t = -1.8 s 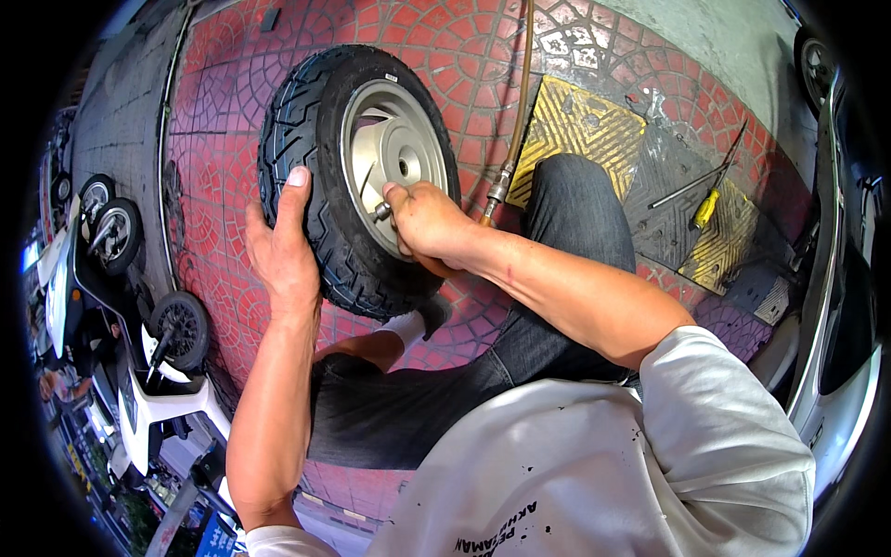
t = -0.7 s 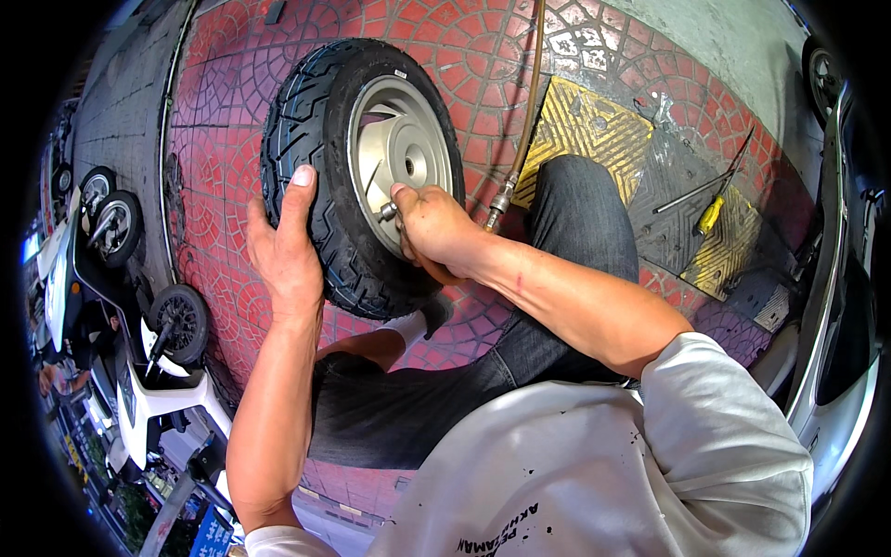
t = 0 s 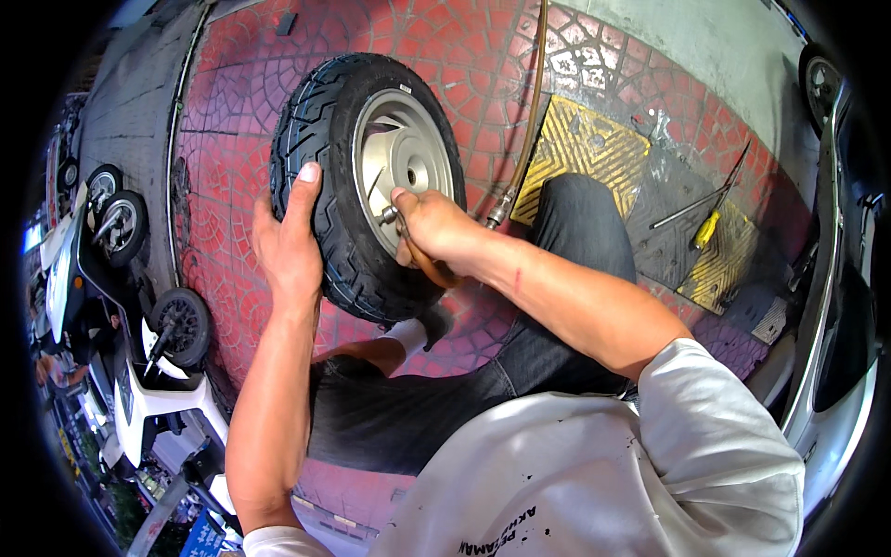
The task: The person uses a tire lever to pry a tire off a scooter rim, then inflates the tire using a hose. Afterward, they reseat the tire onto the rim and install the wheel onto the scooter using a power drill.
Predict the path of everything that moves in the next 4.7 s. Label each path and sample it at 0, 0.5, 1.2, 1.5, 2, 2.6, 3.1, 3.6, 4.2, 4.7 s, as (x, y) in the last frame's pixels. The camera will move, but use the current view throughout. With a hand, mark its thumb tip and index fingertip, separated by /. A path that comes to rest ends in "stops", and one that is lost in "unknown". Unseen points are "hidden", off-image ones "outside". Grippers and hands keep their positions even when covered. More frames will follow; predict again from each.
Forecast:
scooter wheel with black tire and silver rim: (370, 187) (402, 139) (538, 129) (539, 131) (540, 130) (540, 130) (521, 117) (344, 169) (325, 184) (321, 180)
yellow-orange air hose with metal nozzle: (507, 198) (657, 101) (695, 109) stops
left hand: (309, 169)/(285, 184) (350, 47)/(360, 76) (468, 157)/(428, 152) (464, 158)/(428, 152) (463, 158)/(426, 149) (466, 160)/(427, 152) (441, 171)/(419, 168) (282, 126)/(233, 139) (280, 170)/(239, 171) (292, 157)/(244, 154)
right hand: (395, 189)/(398, 234) (711, 69)/(722, 56) (622, 120)/(651, 138) (641, 116)/(645, 137) (624, 114)/(642, 133) (624, 118)/(645, 131) (595, 102)/(630, 80) (418, 356)/(376, 289) (594, 445)/(324, 387) (401, 262)/(358, 242)

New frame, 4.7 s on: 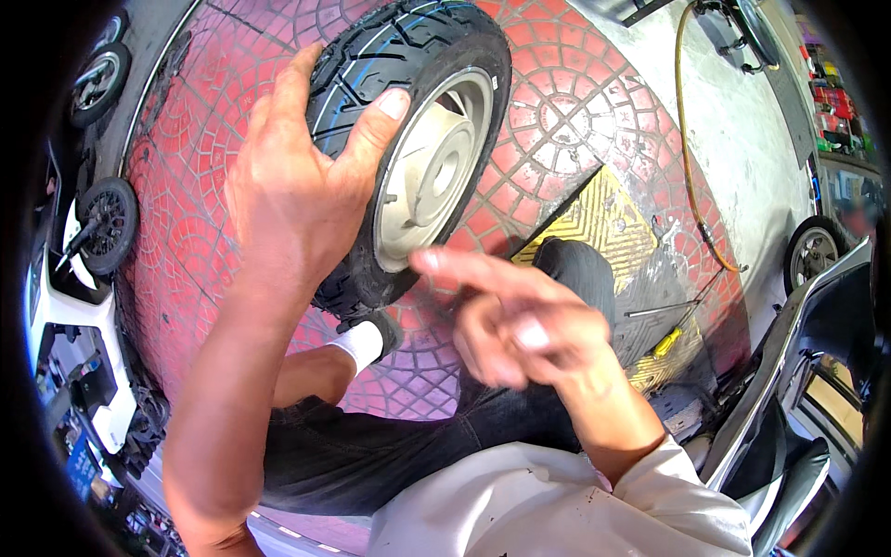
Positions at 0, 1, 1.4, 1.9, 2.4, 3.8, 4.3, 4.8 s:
scooter wheel with black tire and silver rim: (411, 153) (427, 175) (425, 171) (435, 158) (443, 147) (439, 165) (590, 159) (580, 163)
left hand: (398, 102)/(316, 53) (392, 123)/(328, 72) (388, 108)/(319, 51) unknown
right hand: (523, 332)/(426, 258) (427, 245)/(393, 225) (401, 298)/(376, 257) (429, 277)/(435, 245) (508, 224)/(471, 227) (559, 109)/(540, 102) (782, 91)/(717, 82) (670, 84)/(653, 90)

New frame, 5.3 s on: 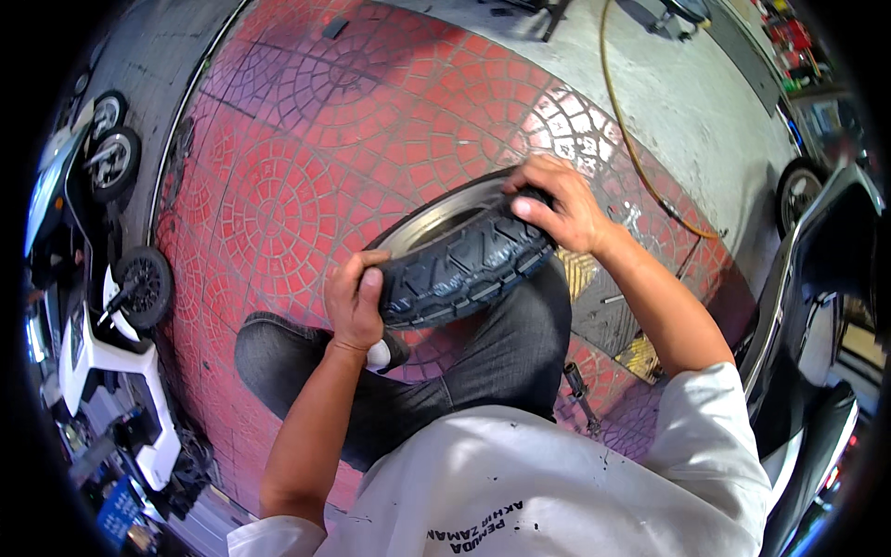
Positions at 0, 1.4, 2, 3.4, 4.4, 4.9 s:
scooter wheel with black tire and silver rim: (462, 253) (535, 169) (500, 170) (421, 182) (433, 196) (436, 197)
yellow-orange air hose with metal nozzle: (667, 207) (667, 207) (748, 206) (541, 199) (522, 213) (524, 211)
left hand: (374, 268)/(383, 258) (558, 135)/(493, 81) (514, 123)/(441, 83) (386, 132)/(341, 134) (422, 145)/(361, 142) (429, 148)/(358, 143)
right hand: (516, 210)/(514, 192) (678, 215)/(675, 235) (822, 257)/(811, 238) (461, 207)/(455, 238) (468, 196)/(457, 223) (470, 198)/(461, 224)

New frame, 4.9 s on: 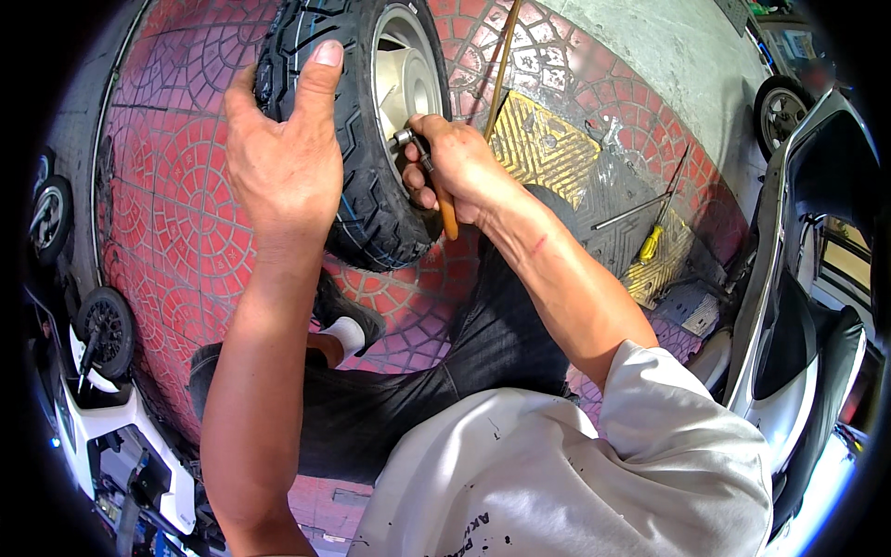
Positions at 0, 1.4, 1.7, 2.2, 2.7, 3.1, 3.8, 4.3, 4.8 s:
scooter wheel with black tire and silver rim: (366, 118) (358, 126) (358, 125) (354, 102) (356, 90) (351, 87) (362, 86) (356, 91) (352, 96)
yellow-orange air hose with metal nozzle: (490, 128) (483, 142) (483, 142) (483, 140) (484, 141) (485, 139) (473, 152) (476, 146) (480, 150)
left hand: (342, 47)/(251, 78) (320, 52)/(246, 83) (323, 53)/(248, 77) (322, 54)/(245, 70) (321, 56)/(252, 69) (326, 60)/(249, 77) (313, 85)/(247, 93) (318, 75)/(243, 83) (323, 62)/(250, 74)
right hand: (417, 119)/(411, 154) (397, 125)/(398, 164) (399, 124)/(398, 164) (400, 126)/(398, 168) (401, 127)/(399, 172) (403, 127)/(398, 171) (394, 136)/(397, 184) stops

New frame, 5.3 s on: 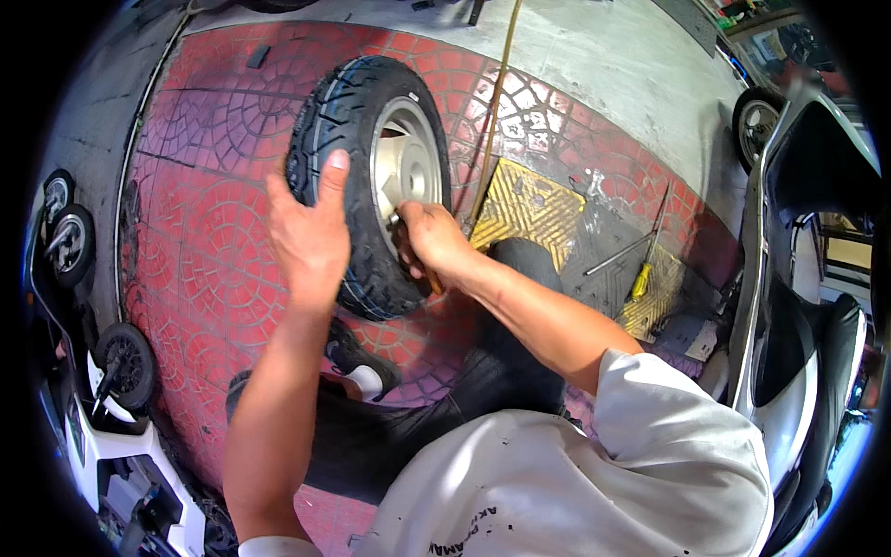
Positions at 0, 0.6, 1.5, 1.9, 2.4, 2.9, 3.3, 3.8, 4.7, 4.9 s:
scooter wheel with black tire and silver rim: (372, 184) (367, 188) (370, 192) (374, 196) (379, 194) (385, 193) (389, 189) (442, 162) (296, 420) (269, 452)
yellow-orange air hose with metal nozzle: (476, 209) (659, 180) stops
left hand: (342, 151)/(286, 154) (324, 149)/(274, 154) (329, 174)/(285, 158) (334, 181)/(292, 161) (333, 181)/(283, 165) (325, 177)/(283, 169) (340, 180)/(281, 157) (372, 182)/(376, 78) (250, 429)/(276, 302) (245, 466)/(263, 377)
right hand: (403, 201)/(402, 236) (586, 306)/(556, 281) (438, 273)/(395, 251) (415, 265)/(388, 242) (397, 290)/(393, 234) (397, 306)/(396, 256) (408, 356)/(394, 311) (464, 228)/(464, 206) outside outside

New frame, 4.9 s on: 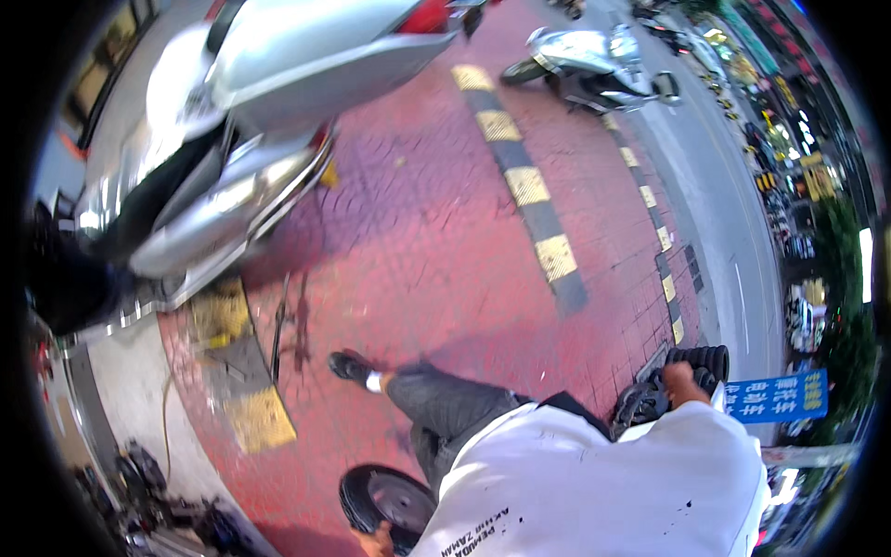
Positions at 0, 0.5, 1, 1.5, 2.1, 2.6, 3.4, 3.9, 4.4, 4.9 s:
scooter wheel with black tire and silver rim: (390, 510) (397, 407) (415, 246) (404, 174) (432, 158) (401, 118) (269, 158) (261, 153) (245, 140) (256, 136)
left hand: (390, 524)/(351, 523) (429, 363)/(378, 336) (457, 229)/(413, 198) (406, 161)/(362, 142) (463, 158)/(422, 182) (424, 107)/(404, 138) (274, 156)/(268, 182) (261, 150)/(265, 171) (248, 131)/(246, 150) (266, 105)/(247, 114)
right hand: (666, 370)/(667, 375) (613, 304)/(616, 307) (622, 184)/(629, 183) (609, 159)/(615, 166) (437, 44)/(433, 41) (300, 47)/(292, 53) (231, 185)/(230, 189) (241, 188)/(245, 193) (244, 170)/(248, 180) (257, 163)/(264, 175)

